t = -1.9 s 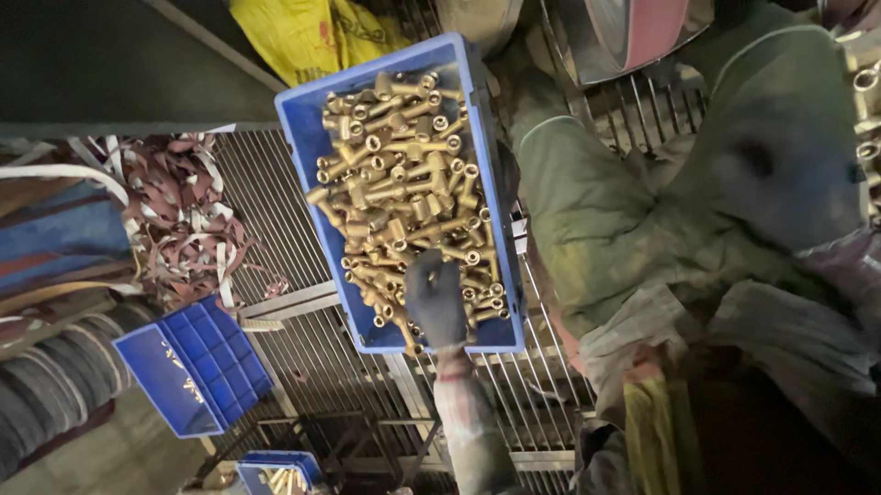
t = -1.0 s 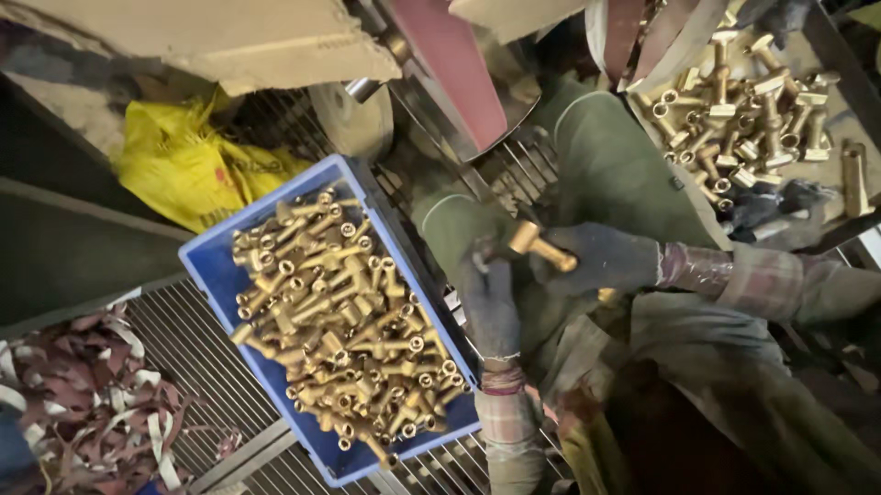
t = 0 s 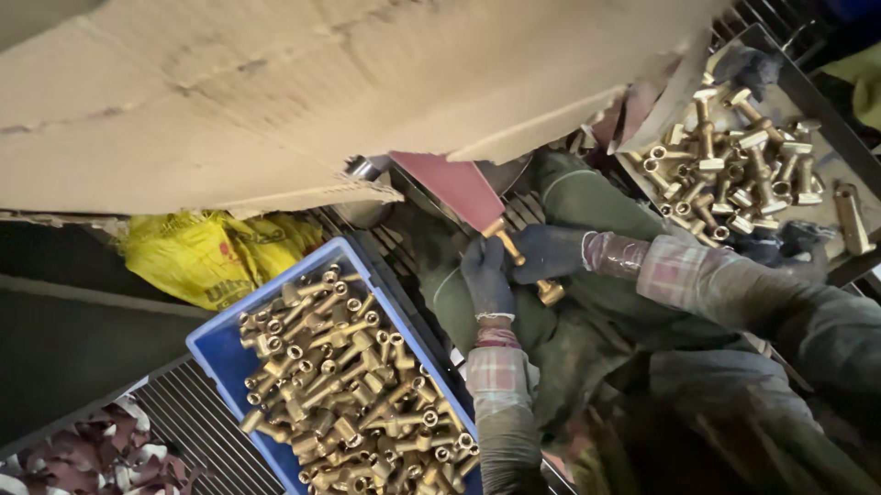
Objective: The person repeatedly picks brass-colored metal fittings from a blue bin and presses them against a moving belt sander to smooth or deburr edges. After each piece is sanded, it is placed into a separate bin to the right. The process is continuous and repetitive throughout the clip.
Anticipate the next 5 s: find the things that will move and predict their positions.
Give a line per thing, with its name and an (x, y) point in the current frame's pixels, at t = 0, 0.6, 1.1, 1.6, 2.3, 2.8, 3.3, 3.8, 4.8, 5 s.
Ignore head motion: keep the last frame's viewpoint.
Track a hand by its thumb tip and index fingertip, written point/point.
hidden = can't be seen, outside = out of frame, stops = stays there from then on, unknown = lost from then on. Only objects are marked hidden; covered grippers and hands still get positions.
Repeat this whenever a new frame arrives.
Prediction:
brass double-ended pipe fitting: (522, 258) (521, 255) (521, 245) (524, 257) (527, 257) (514, 239) (528, 251) (514, 239) (532, 293) (529, 268)
left hand: (496, 239)/(502, 236) (492, 237)/(498, 233) (487, 226)/(496, 219) (495, 240)/(501, 240) (497, 238)/(500, 248) (488, 221)/(494, 218) (501, 234)/(501, 239) (496, 222)/(502, 224) (529, 293)/(508, 274) (505, 252)/(504, 251)
right hand: (515, 279)/(517, 267) (512, 272)/(520, 263) (504, 255)/(507, 250) (521, 274)/(527, 264) (527, 275)/(526, 264) (501, 246)/(498, 245) (527, 272)/(528, 261) (498, 241)/(496, 242) (550, 329)/(540, 272) (527, 289)/(534, 265)

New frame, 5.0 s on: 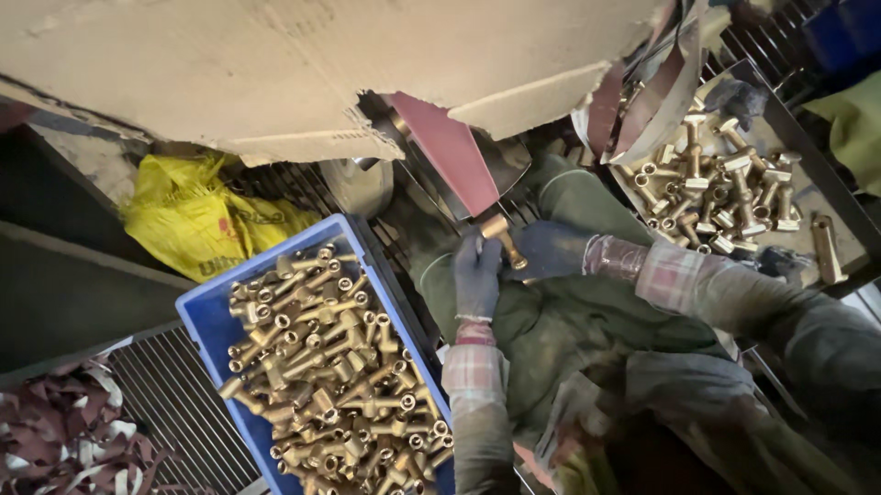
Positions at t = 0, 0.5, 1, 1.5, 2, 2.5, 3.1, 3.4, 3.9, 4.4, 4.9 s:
brass double-ended pipe fitting: (516, 258) (514, 246) (504, 230) (513, 247) (507, 239) (507, 239) (514, 256) (504, 239) (525, 259) (571, 315) (540, 291)
left hand: (494, 239)/(494, 239) (489, 221)/(496, 223) (486, 214)/(493, 210) (489, 225)/(492, 232) (484, 220)/(491, 221) (488, 227)/(491, 224) (486, 232)/(490, 239) (483, 226)/(489, 230) (490, 244)/(494, 247) (541, 341)/(520, 295) (555, 314)/(526, 284)
right hand: (512, 280)/(521, 259) (501, 261)/(511, 257) (486, 236)/(497, 242) (502, 265)/(503, 251) (496, 254)/(500, 251) (496, 261)/(503, 256) (506, 272)/(515, 259) (494, 259)/(501, 255) (518, 281)/(522, 270) (577, 342)/(542, 310) (546, 312)/(536, 277)

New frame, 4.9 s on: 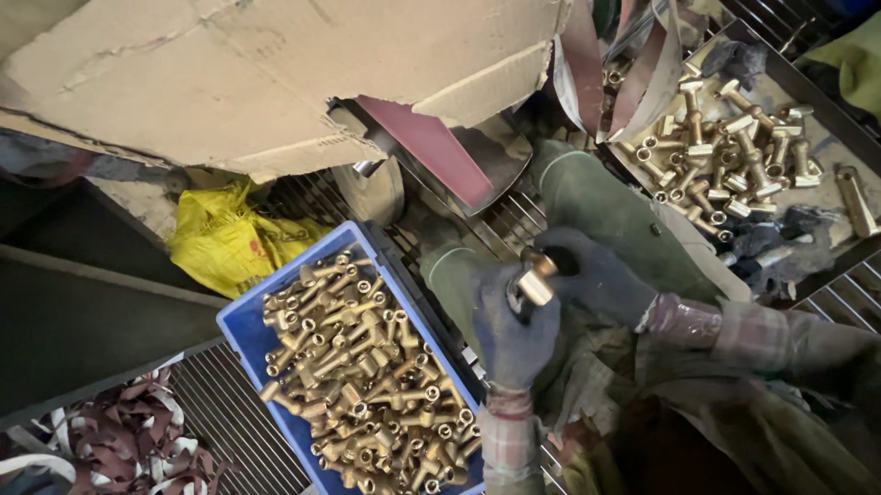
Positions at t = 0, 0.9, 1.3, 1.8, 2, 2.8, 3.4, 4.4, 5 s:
brass double-ended pipe fitting: (541, 269) (527, 190) (503, 183) (501, 185) (498, 183) (539, 209) (499, 180) (547, 217) (518, 232)
left hand: (553, 288)/(521, 262) (505, 231)/(504, 220) (498, 199)/(504, 204) (498, 196)/(508, 207) (501, 199)/(506, 204) (509, 248)/(513, 244) (499, 198)/(508, 203) (522, 270)/(497, 250) (492, 217)/(493, 211)
right hand: (552, 292)/(539, 259) (520, 206)/(518, 205) (500, 169)/(495, 160) (494, 165)/(490, 157) (498, 166)/(495, 160) (531, 218)/(525, 216) (485, 161)/(485, 154) (533, 221)/(522, 213) (510, 254)/(509, 242)

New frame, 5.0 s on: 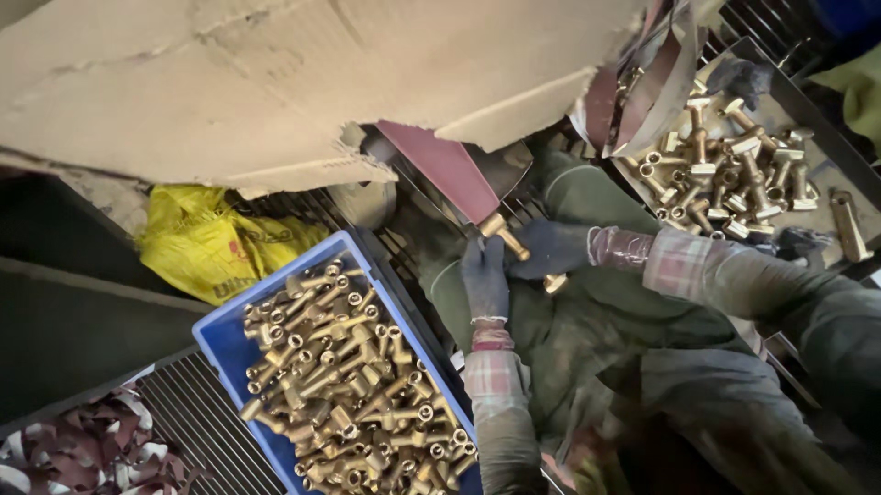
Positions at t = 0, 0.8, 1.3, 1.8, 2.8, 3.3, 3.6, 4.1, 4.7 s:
brass double-ended pipe fitting: (523, 253) (523, 254) (507, 239) (520, 253) (516, 253) (506, 231) (518, 255) (507, 237) (571, 308)
left hand: (497, 236)/(497, 228) (496, 233)/(501, 230) (489, 220)/(499, 217) (494, 234)/(496, 241) (490, 238)/(496, 247) (488, 220)/(495, 214) (491, 239)/(496, 241) (488, 226)/(497, 226) (521, 297)/(498, 265)
right hand: (514, 276)/(513, 262) (507, 267)/(510, 257) (491, 246)/(498, 254) (513, 271)/(516, 259) (507, 269)/(511, 261) (489, 238)/(490, 239) (514, 273)/(520, 263) (490, 242)/(495, 239) (567, 334)/(548, 327)

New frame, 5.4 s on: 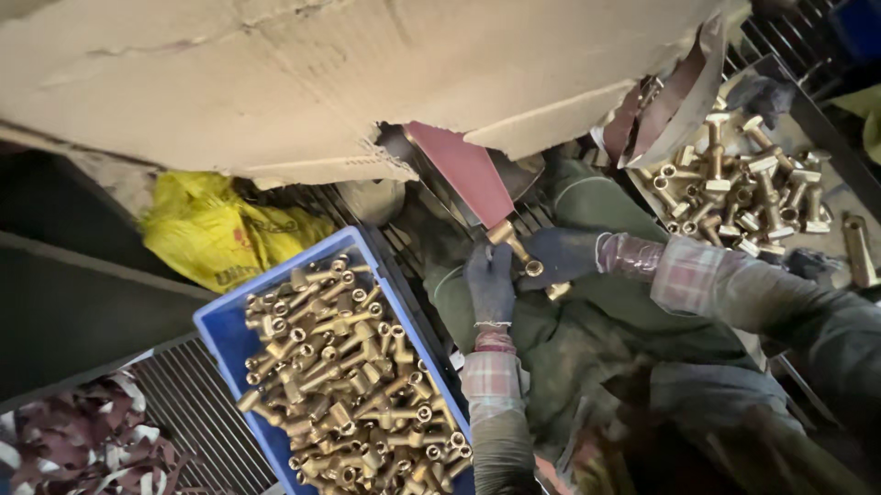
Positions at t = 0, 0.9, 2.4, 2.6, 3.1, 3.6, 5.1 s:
brass double-ended pipe fitting: (531, 265) (531, 253) (528, 244) (518, 229) (582, 322) (532, 296) (512, 201)
left hand: (503, 245)/(505, 239) (503, 235)/(512, 242) (504, 228)/(513, 230) (515, 228)/(514, 223) (529, 318)/(520, 281) (556, 314)/(518, 289) (514, 220)/(514, 214)
right hand: (523, 290)/(531, 271) (519, 275)/(525, 267) (517, 263)/(519, 262) (506, 241)/(505, 248) (590, 358)/(578, 342) (553, 333)/(520, 315) (513, 190)/(508, 185)

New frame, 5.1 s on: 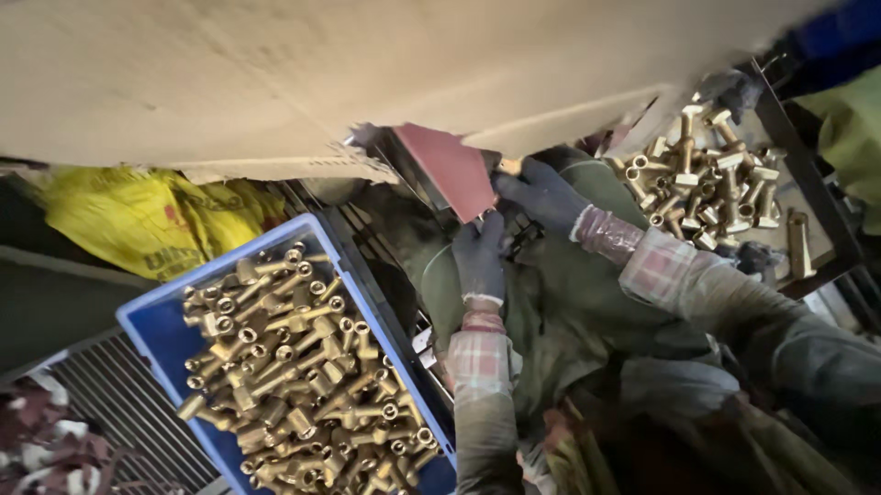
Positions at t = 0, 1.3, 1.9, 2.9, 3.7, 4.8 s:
brass double-ended pipe fitting: (496, 197) (502, 194) (500, 198) (545, 212) (697, 188) hidden
left hand: (498, 217)/(496, 210) (495, 214)/(498, 220) (495, 213)/(500, 220) (515, 256)/(505, 235) (525, 267)/(520, 255) (371, 394)/(356, 378)
right hand: (499, 187)/(492, 178) (501, 179)/(502, 172) (493, 178)/(481, 168) (531, 233)/(525, 219) (685, 186)/(664, 190) (538, 262)/(540, 254)

